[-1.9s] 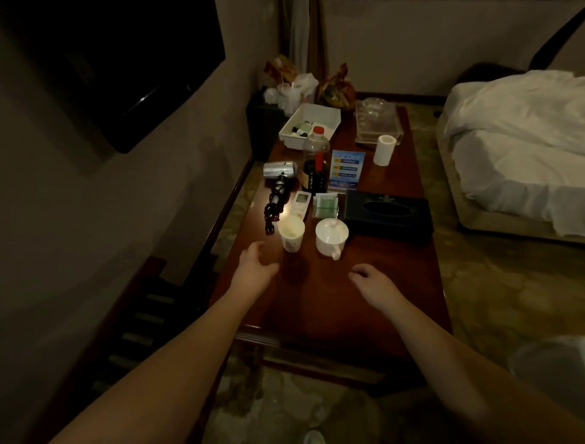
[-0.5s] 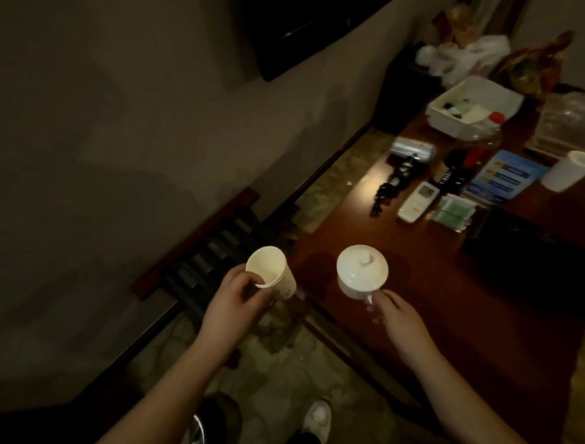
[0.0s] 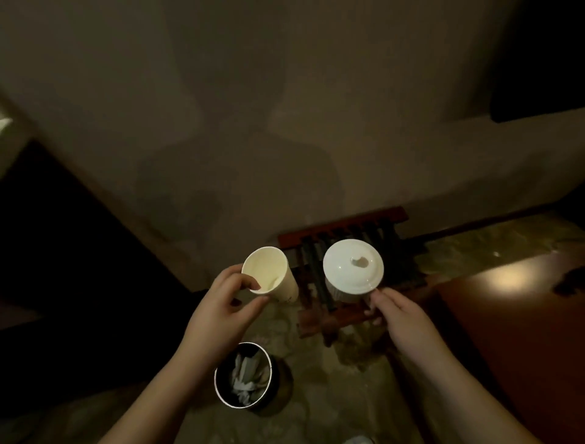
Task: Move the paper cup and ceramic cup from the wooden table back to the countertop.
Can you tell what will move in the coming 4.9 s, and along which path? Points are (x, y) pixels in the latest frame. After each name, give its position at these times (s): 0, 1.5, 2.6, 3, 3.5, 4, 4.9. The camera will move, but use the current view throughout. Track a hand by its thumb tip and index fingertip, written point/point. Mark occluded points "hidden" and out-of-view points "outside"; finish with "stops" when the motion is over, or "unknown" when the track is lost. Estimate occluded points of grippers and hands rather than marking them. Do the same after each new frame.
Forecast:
paper cup: (271, 275) outside outside outside outside outside outside
white ceramic cup with lid: (353, 270) outside outside outside outside outside outside
left hand: (267, 300)/(260, 294) outside outside outside outside outside outside
right hand: (373, 289)/(370, 314) outside outside outside outside outside outside

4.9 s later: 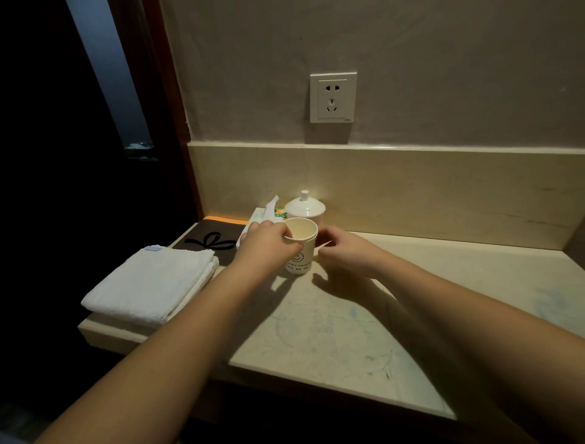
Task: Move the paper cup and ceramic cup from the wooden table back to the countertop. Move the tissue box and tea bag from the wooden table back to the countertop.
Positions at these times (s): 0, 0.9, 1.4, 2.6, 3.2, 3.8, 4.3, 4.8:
left hand: (298, 239)/(291, 233) (292, 246)/(283, 224) (398, 267)/(391, 260) unknown
right hand: (318, 250)/(309, 237) (289, 258)/(305, 235) (445, 284)/(438, 283) unknown

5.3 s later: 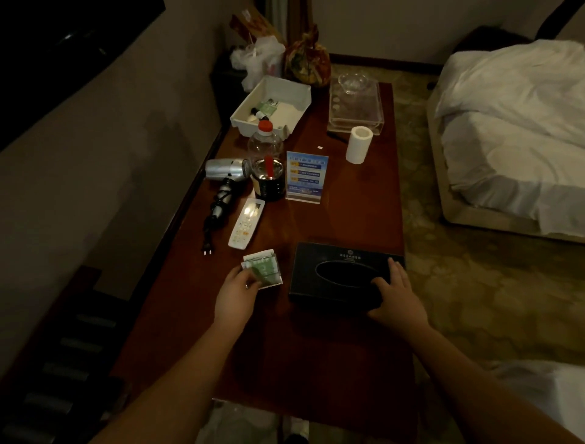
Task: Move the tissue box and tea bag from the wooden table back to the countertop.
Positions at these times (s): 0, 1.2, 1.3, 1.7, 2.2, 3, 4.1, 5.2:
dark blue tissue box: (346, 276) outside outside hidden hidden hidden hidden hidden
right hand: (366, 306)/(370, 276) outside outside unknown

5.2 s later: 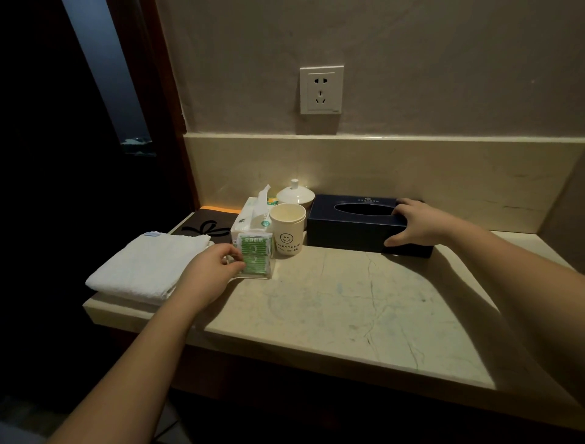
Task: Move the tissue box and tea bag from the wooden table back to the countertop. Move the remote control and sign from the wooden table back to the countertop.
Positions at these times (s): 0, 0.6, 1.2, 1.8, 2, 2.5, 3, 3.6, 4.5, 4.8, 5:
dark blue tissue box: (367, 222) (368, 223) (362, 220) (331, 210) stops
left hand: (242, 259)/(243, 255) (246, 253)/(248, 249) (240, 249)/(231, 235) (525, 371)/(503, 352) outside unknown
right hand: (382, 239)/(389, 215) (382, 239)/(389, 216) (385, 238)/(393, 202) outside outside unknown

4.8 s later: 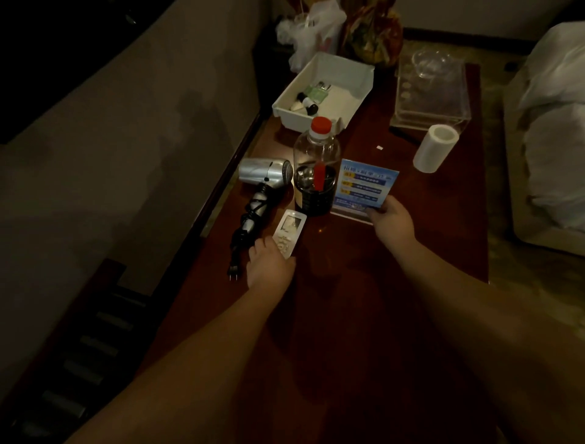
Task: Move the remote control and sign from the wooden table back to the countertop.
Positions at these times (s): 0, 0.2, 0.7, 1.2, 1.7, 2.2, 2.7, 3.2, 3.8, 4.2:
white remote control: (286, 238) (281, 246) (226, 322) outside hidden hidden hidden hidden hidden hidden
blue sign in acrylic stand: (363, 191) (362, 197) (356, 276) (115, 387) hidden hidden hidden hidden hidden hidden
left hand: (292, 253)/(269, 236) (289, 261)/(267, 248) (237, 346)/(212, 324) outside unknown
right hand: (367, 206)/(370, 197) (367, 214)/(368, 214) (353, 301)/(349, 300) (143, 416)/(137, 405) unknown

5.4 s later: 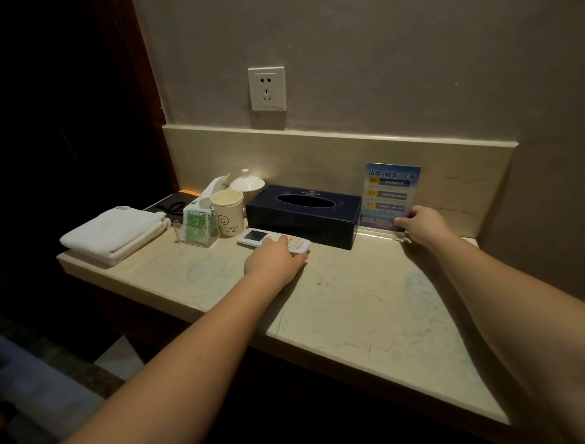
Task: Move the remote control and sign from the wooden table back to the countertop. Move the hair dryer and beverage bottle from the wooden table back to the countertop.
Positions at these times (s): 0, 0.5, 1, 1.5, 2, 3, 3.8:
blue sign in acrylic stand: (388, 200) (390, 196) (389, 197) (401, 205) (401, 205) hidden hidden
left hand: (302, 250)/(283, 233) (304, 243)/(286, 231) (303, 248)/(284, 229) (313, 264)/(304, 263) (400, 395)/(390, 380) unknown
right hand: (396, 217)/(396, 216) (398, 213)/(402, 210) (397, 217)/(404, 212) (423, 234)/(423, 233) outside/(515, 423) unknown

